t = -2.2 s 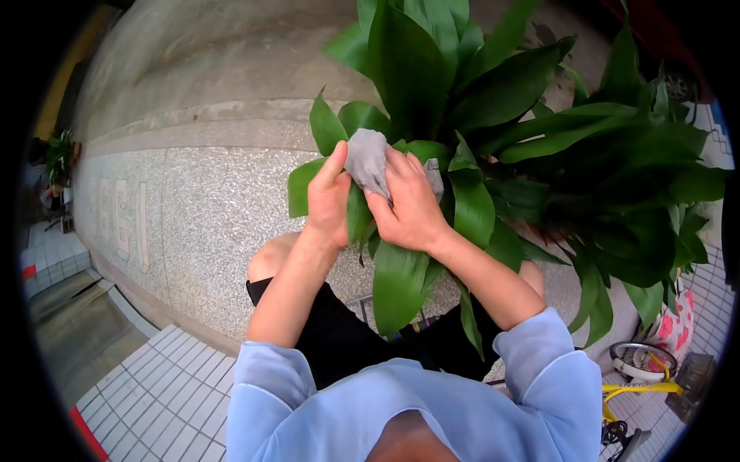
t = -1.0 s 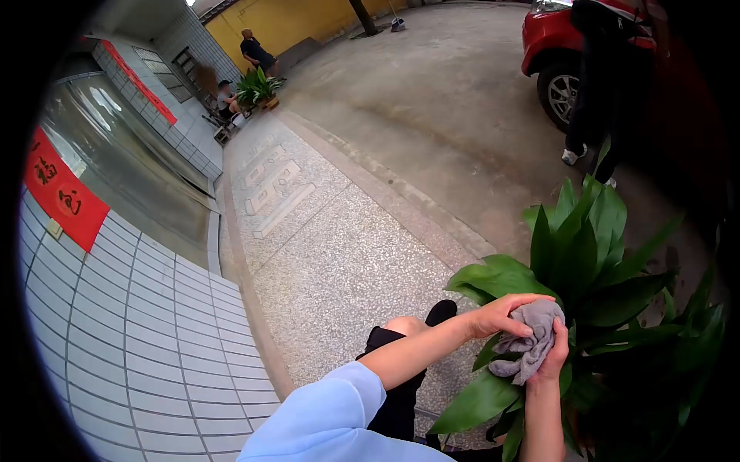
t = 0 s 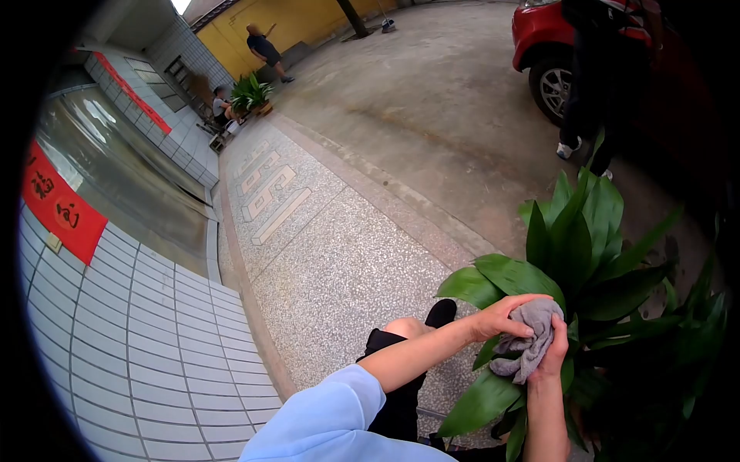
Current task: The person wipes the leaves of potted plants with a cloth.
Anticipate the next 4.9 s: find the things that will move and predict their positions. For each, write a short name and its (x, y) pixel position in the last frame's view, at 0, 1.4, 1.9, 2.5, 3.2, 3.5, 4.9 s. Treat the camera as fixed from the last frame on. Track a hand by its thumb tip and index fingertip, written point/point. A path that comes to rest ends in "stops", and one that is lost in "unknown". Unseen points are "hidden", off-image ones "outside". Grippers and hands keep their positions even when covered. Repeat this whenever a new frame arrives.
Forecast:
gray cleaning cloth: (528, 337) (530, 338) (530, 338) (531, 338) (529, 333) (486, 388) outside
right hand: (559, 314)/(537, 305) (559, 316)/(540, 307) (560, 315)/(540, 307) (560, 317)/(541, 307) (538, 343)/(542, 323) (485, 416)/(501, 388) unknown

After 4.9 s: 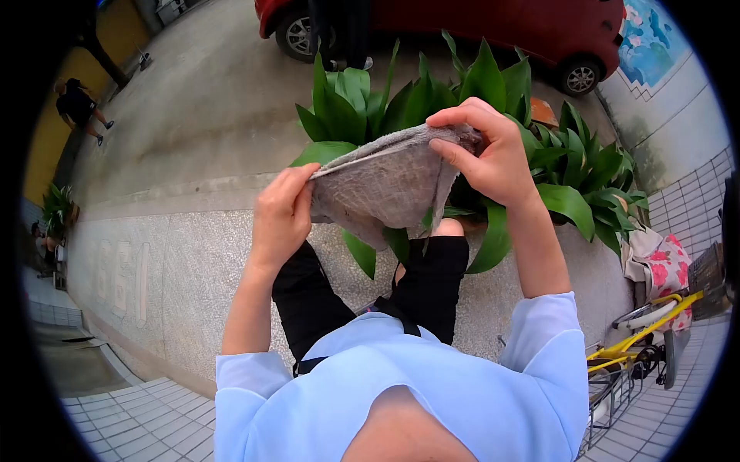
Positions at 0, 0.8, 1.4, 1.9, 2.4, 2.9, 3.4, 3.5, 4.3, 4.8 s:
gray cleaning cloth: (387, 185) (240, 226) (278, 270) (290, 262) (276, 265) (278, 267) (271, 278) (273, 270) (345, 237) (330, 228)
left hand: (306, 184)/(316, 166) (167, 270)/(167, 253) (239, 315)/(243, 308) (273, 290)/(279, 299) (239, 288)/(243, 285) (242, 299)/(242, 290) (228, 304)/(229, 294) (230, 293)/(233, 286) (315, 244)/(356, 254) (302, 246)/(303, 240)
right hand: (445, 148)/(439, 123) (347, 231)/(327, 220) (334, 265)/(342, 264) (296, 234)/(292, 214) (284, 238)/(285, 224) (292, 234)/(294, 225) (296, 255)/(304, 254) (293, 249)/(300, 249) (352, 215)/(343, 208) (370, 233)/(366, 223)

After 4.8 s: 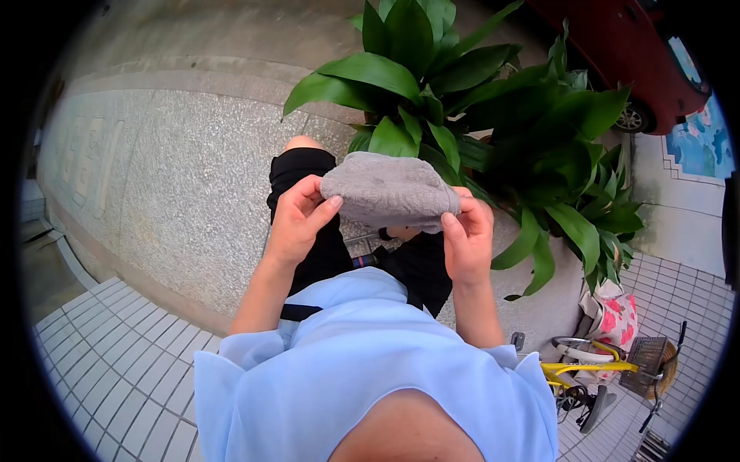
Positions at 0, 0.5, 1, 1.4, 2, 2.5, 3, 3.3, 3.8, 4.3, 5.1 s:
gray cleaning cloth: (388, 192) (386, 232) (361, 246) (293, 187) (297, 196) (302, 194) (333, 183) (224, 233) (195, 304) (333, 244) (451, 280)
left hand: (340, 201)/(342, 190) (355, 271)/(349, 225) (365, 266)/(369, 242) (275, 206)/(285, 177) (270, 219)/(280, 195) (278, 219)/(298, 196) (322, 199)/(342, 183) (215, 234)/(220, 218) (220, 271)/(227, 258) (354, 267)/(359, 262) (435, 282)/(454, 267)
right hand: (441, 221)/(440, 206) (411, 256)/(420, 216) (398, 238)/(393, 208) (438, 207)/(416, 201) (444, 206)/(419, 205) (437, 205)/(416, 206) unknown

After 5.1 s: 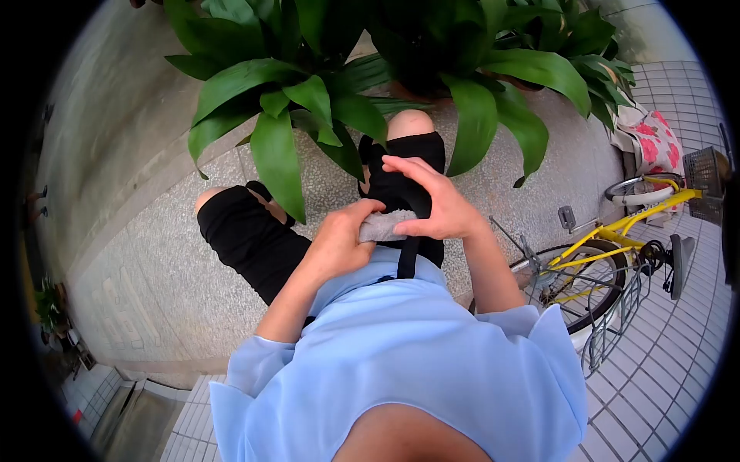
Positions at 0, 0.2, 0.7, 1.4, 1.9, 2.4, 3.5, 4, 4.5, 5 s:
gray cleaning cloth: (386, 225) (388, 215) (479, 155) (366, 171) (403, 190) (449, 170) (274, 223) (284, 244) (276, 248) (260, 239)
left hand: (368, 239)/(382, 209) (381, 231)/(383, 191) (427, 281)/(431, 253) (309, 252)/(309, 233) (320, 258)/(315, 213) (416, 219)/(424, 181) (274, 242)/(241, 221) (290, 247)/(313, 235) (251, 256)/(269, 235) (227, 266)/(248, 236)
right hand: (394, 226)/(391, 159) (391, 232)/(378, 184) (501, 171)/(513, 156) (357, 215)/(352, 207) (414, 210)/(412, 185) (449, 190)/(455, 163) (308, 237)/(275, 216) (314, 248)/(265, 205) (330, 205)/(293, 220) (307, 225)/(281, 198)

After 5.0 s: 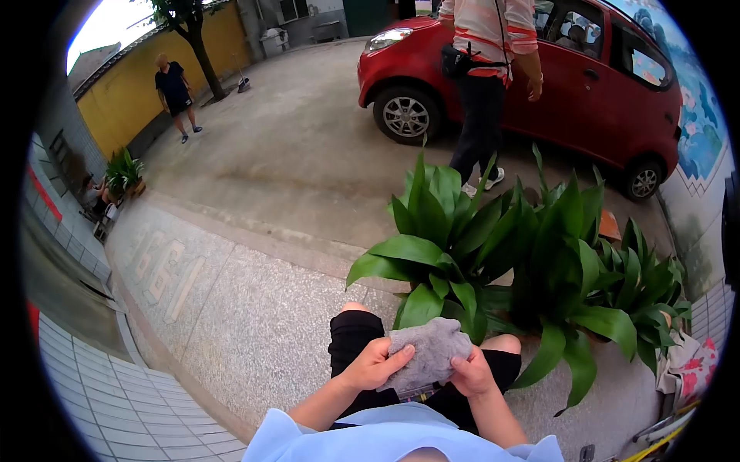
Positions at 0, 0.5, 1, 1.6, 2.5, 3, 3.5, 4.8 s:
gray cleaning cloth: (425, 353) (449, 294) (455, 287) (472, 286) (462, 342) (543, 383) (535, 375) (505, 293)
left hand: (410, 352)/(425, 347) (420, 272)/(425, 269) (432, 278)/(432, 252) (443, 230)/(443, 216) (465, 399)/(480, 369) (455, 401)/(464, 387) (439, 392)/(443, 381) (481, 339)/(480, 337)
right hand: (454, 361)/(440, 342) (478, 291)/(477, 283) (479, 288)/(499, 266) (534, 251)/(503, 242) (470, 324)/(449, 309) (565, 371)/(553, 348) (563, 374)/(548, 349) (527, 283)/(509, 269)

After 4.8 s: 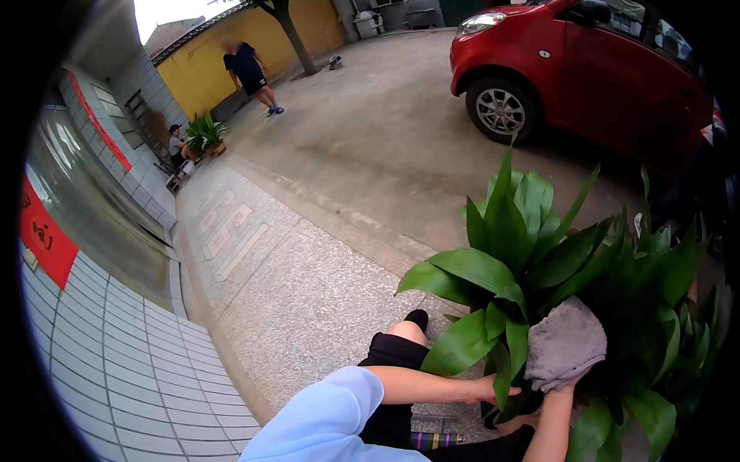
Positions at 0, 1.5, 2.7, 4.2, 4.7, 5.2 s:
gray cleaning cloth: (565, 343) (524, 365) (498, 395) (601, 361) stops
left hand: (520, 389)/(522, 383) (499, 369)/(509, 356) (491, 371)/(503, 352) (525, 376)/(528, 365) (543, 371)/(557, 350) (547, 358)/(555, 326)
right hand: (594, 338)/(579, 314) (509, 364)/(522, 344) (501, 369)/(491, 370) (625, 366)/(615, 337) (623, 355)/(610, 327) (624, 368)/(618, 336)

